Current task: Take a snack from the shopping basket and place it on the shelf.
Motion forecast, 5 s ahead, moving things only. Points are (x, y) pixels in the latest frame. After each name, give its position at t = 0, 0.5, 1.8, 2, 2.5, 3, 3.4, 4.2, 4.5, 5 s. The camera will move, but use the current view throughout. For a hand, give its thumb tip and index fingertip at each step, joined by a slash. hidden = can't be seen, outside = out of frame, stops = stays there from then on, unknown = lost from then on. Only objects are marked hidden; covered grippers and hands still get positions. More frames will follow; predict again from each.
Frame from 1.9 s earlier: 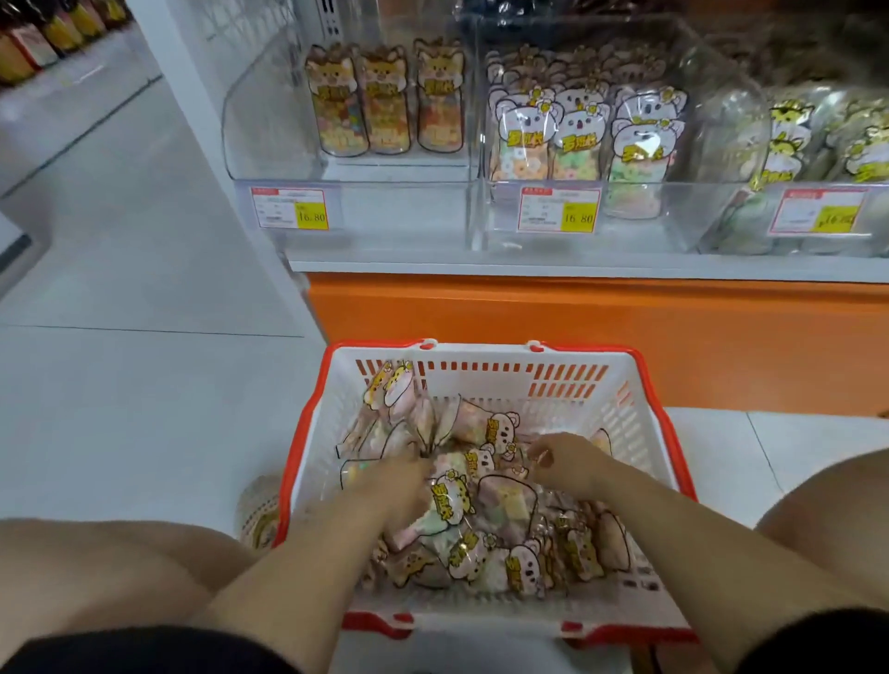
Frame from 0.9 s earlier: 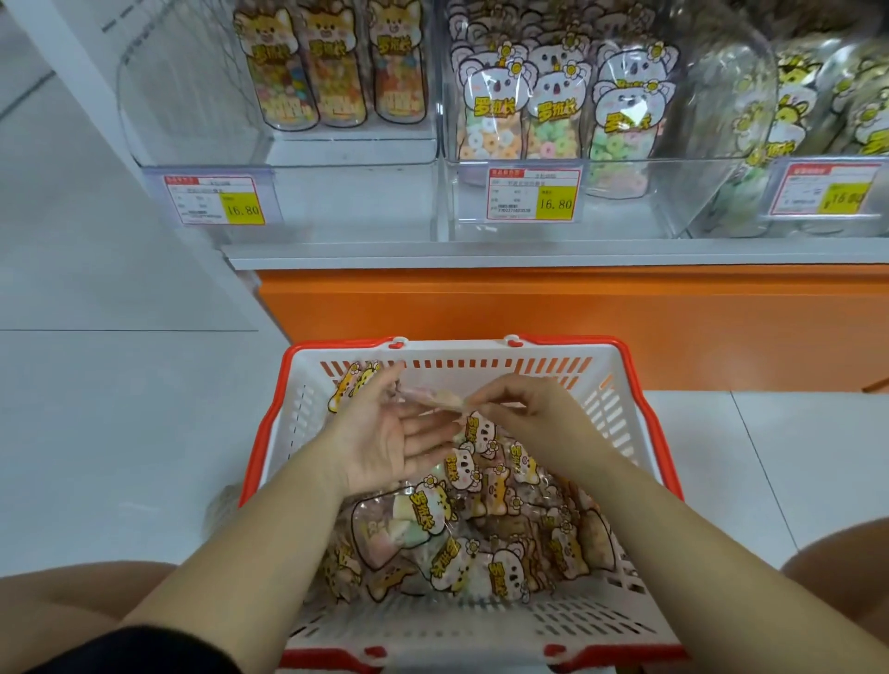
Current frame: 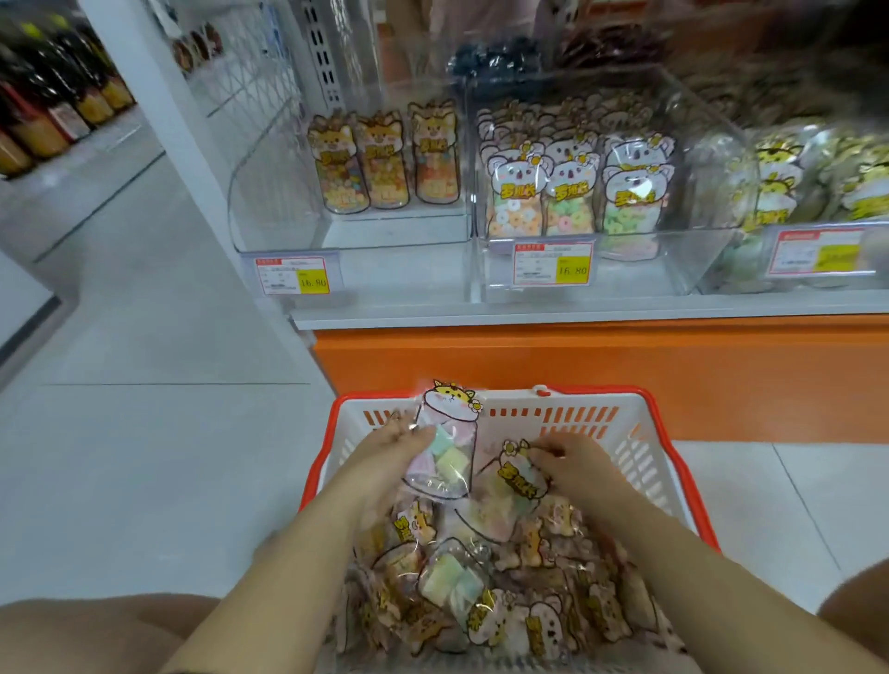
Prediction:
tiger marshmallow packet: (444, 442) (589, 353) (808, 203) (808, 207) (808, 215) (787, 219) (786, 221) (803, 207) (771, 218) (789, 211)
tiger marshmallow packet: (503, 489) (704, 375) outside outside outside (881, 200) (874, 203) (884, 202) (881, 201) hidden
left hand: (443, 426)/(431, 420) (599, 324)/(635, 335) (796, 190)/(807, 154) (789, 226)/(773, 172) (779, 213)/(792, 172) (763, 228)/(760, 193) (753, 227)/(774, 171) (803, 201)/(786, 157) (736, 195)/(744, 177) (793, 212)/(788, 122)
right hand: (531, 455)/(528, 465) (706, 306)/(705, 319) outside/(887, 167) (886, 193)/(864, 163) (886, 206)/(882, 188) (883, 207)/(868, 148) (876, 214)/(870, 197) (875, 213)/(878, 152) outside (825, 208)/(817, 141)

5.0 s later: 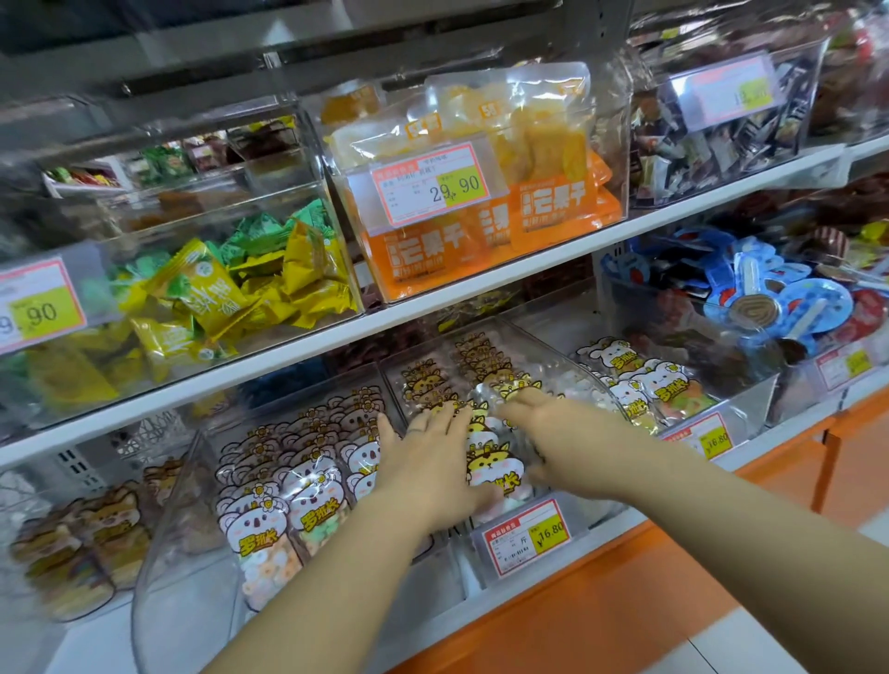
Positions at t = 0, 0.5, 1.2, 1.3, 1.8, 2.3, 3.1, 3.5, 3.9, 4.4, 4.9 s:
left hand: (504, 483)/(470, 400) (491, 490)/(462, 404) outside outside outside outside outside outside outside outside outside
right hand: (528, 468)/(494, 412) (536, 461)/(478, 410) outside outside outside outside outside outside outside outside outside

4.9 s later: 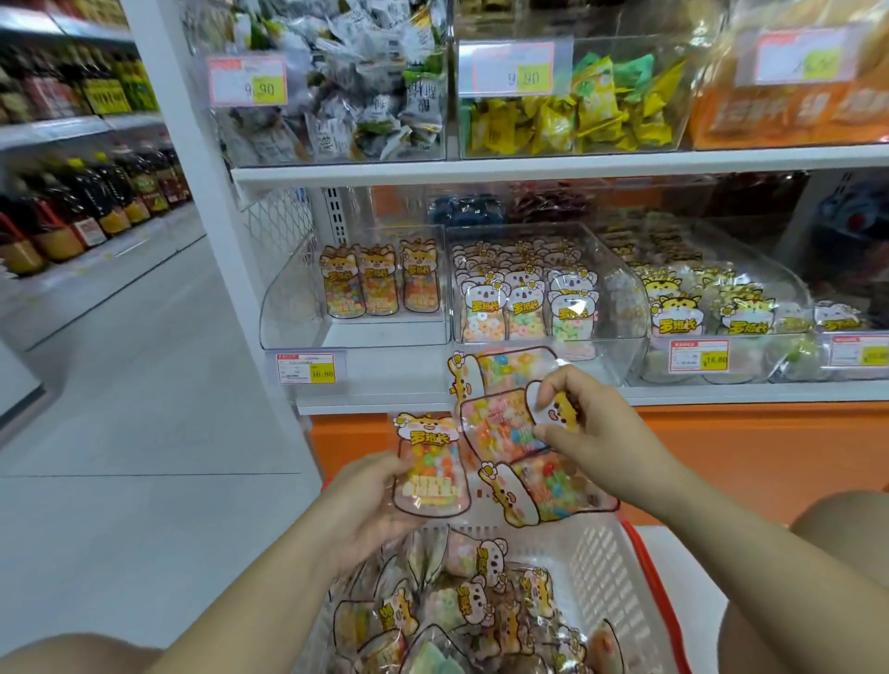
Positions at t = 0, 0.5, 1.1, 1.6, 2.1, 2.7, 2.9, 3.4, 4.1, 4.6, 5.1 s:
bunch of fox candy packets: (497, 442) (447, 449) (426, 466) (433, 453) (392, 438) (490, 491) (463, 507) (426, 432) (417, 436) (436, 408) (424, 432)
left hand: (415, 471)/(428, 467) (401, 431)/(446, 451) (430, 465)/(442, 458) (421, 448)/(426, 435) (386, 443)/(377, 419) (479, 512)/(472, 471) (472, 488)/(468, 462) (388, 411)/(451, 423) (407, 422)/(430, 419) (411, 433)/(401, 411) (427, 438)/(418, 405)
right hand: (538, 430)/(542, 412) (506, 482)/(459, 453) (499, 475)/(455, 448) (507, 454)/(483, 425) (542, 421)/(527, 389) (521, 418)/(505, 391) (468, 467)/(430, 478) (420, 495)/(393, 466) (472, 440)/(486, 457) (495, 314)/(502, 301) (409, 373)/(446, 319)

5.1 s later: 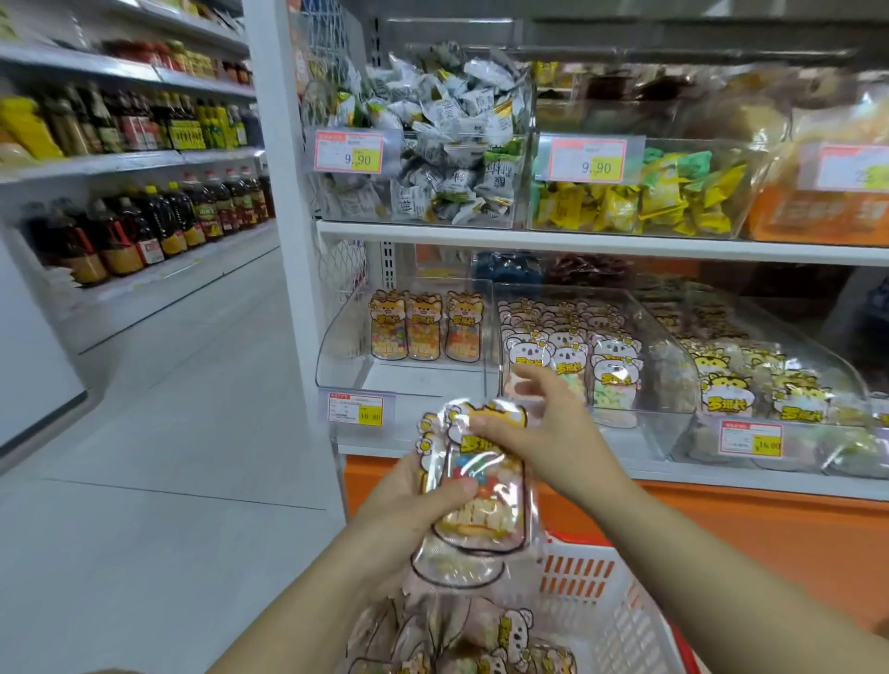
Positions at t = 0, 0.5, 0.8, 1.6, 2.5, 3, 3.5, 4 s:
bunch of fox candy packets: (476, 489) (434, 319) (414, 334) (383, 342) (385, 336) stops
left hand: (479, 496)/(469, 460) (436, 346)/(427, 308) (413, 355)/(406, 323) (385, 393)/(394, 364) (396, 390)/(388, 364) (409, 371)/(407, 346) (470, 553)/(474, 527) outside/(451, 649)
right hand: (467, 428)/(502, 377) (435, 329)/(445, 295) (409, 340)/(421, 318) (387, 360)/(407, 341) (398, 360)/(407, 362) (416, 350)/(420, 329) (521, 544)/(514, 530) (527, 659)/(531, 647)

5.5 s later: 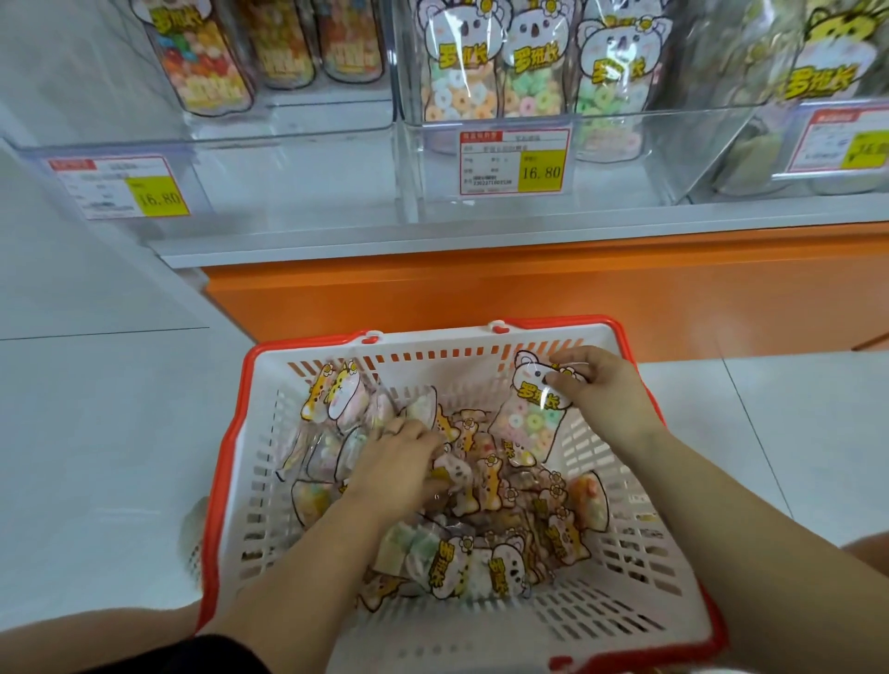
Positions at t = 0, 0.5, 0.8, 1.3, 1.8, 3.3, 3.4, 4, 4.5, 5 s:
koala ring candy packet: (535, 407) (500, 386) (464, 405) (383, 364) (385, 357) (500, 215) (431, 175) outside outside (87, 1)
koala ring candy packet: (447, 472) (409, 429) (427, 397) (349, 364) (346, 361) (447, 190) (368, 131) outside outside outside
koala ring candy packet: hidden hidden hidden (423, 475) (460, 454) (604, 283) (549, 240) (97, 12) (132, 43) (151, 66)
fox candy packet: hidden hidden hidden hidden (493, 482) (751, 248) (730, 197) (283, 20) (301, 45) (306, 41)
left hand: (451, 483)/(439, 449) (411, 396)/(382, 390) (475, 417)/(422, 381) (394, 384)/(333, 341) (387, 371)/(333, 338) (549, 287)/(519, 220) (487, 245)/(462, 198) (19, 29)/(10, 1) (121, 45)/outside (136, 72)/outside
right hand: (547, 378)/(549, 364) (522, 348)/(523, 337) (499, 356)/(498, 357) (457, 472)/(470, 455) (507, 447)/(495, 447) (666, 120)/(757, 189) (676, 37)/(760, 117) outside outside outside

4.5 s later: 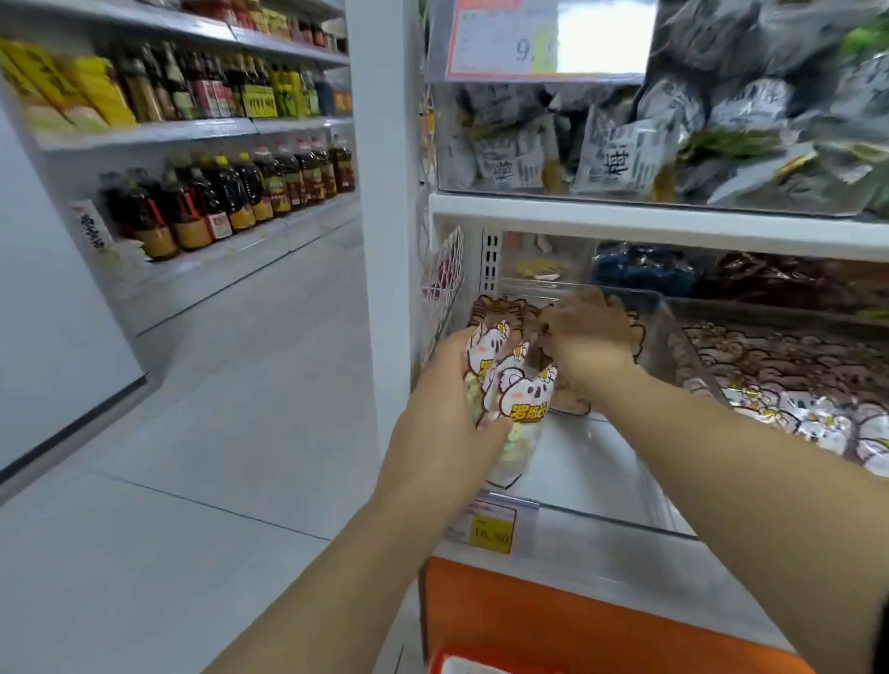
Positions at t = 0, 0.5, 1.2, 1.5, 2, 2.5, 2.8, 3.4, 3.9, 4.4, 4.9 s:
koala ring candy packet: (503, 382) (497, 389) (498, 387) (502, 381) (766, 354) (841, 440) (846, 415) (879, 518) outside (874, 567) (855, 531)
koala ring candy packet: (483, 361) (479, 367) (479, 366) (480, 360) (741, 315) (816, 416) (835, 375) (808, 456) (783, 428) (764, 487) (745, 481)
koala ring candy packet: (520, 421) (518, 429) (517, 427) (523, 425) outside outside (832, 499) (885, 515) outside stops
fox candy packet: (567, 382) (569, 379) (601, 359) (602, 350) (666, 354) (796, 364) stops
left hand: (507, 417)/(490, 329) (503, 429)/(479, 336) (504, 428)/(480, 334) (512, 423)/(487, 330) (797, 420)/(737, 291) (843, 467)/(818, 420) (820, 415)/(830, 354) (850, 475)/(817, 454) (800, 418)/(785, 345) (786, 490)/(762, 420) (748, 472)/(756, 410)
right hand: (558, 341)/(555, 334) (595, 356)/(576, 341) (590, 402)/(576, 378) (590, 398)/(572, 389) (836, 422)/(841, 370) (834, 485)/(860, 438) (824, 474)/(838, 443) (862, 486)/(857, 451) (864, 527)/(829, 491) (823, 524)/(837, 505) (834, 486)/(849, 477)

